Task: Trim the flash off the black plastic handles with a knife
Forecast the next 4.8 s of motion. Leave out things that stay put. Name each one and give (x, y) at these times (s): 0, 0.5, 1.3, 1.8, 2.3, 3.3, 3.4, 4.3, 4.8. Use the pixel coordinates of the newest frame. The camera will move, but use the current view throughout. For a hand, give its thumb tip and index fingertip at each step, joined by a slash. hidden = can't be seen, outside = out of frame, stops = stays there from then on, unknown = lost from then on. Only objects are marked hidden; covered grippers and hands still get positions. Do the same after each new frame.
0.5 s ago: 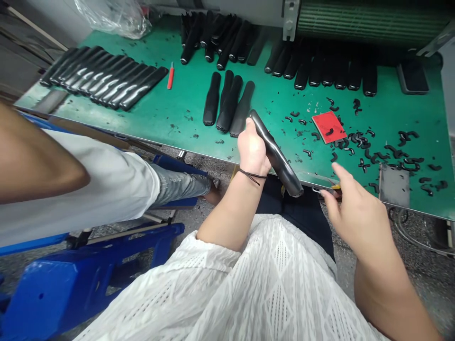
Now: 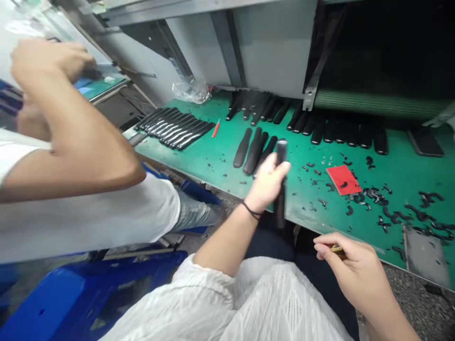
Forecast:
black plastic handle: (281, 183) (258, 169) (230, 152) stops
black plastic handle: hidden hidden (367, 178) (346, 255) (312, 227) (314, 237) (317, 242) (325, 248) (319, 231)
yellow trimming knife: (337, 249) (400, 106) (435, 157) (388, 263) (342, 320) (373, 219) (374, 221) (358, 234) (332, 247)
right hand: (319, 246)/(317, 251) (392, 112)/(396, 110) (403, 147)/(390, 150) (352, 249)/(348, 248) (330, 288)/(325, 276) (371, 222)/(362, 214) (357, 226)/(361, 217) (337, 237)/(358, 240) (306, 256)/(329, 255)

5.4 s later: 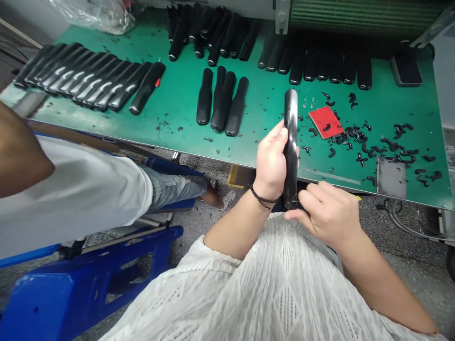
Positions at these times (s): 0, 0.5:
black plastic handle: (291, 149) (273, 150)
yellow trimming knife: (328, 200) (315, 200)
left hand: (288, 123)/(297, 119) (261, 129)/(268, 129)
right hand: (284, 213)/(309, 211) (299, 199)/(301, 193)

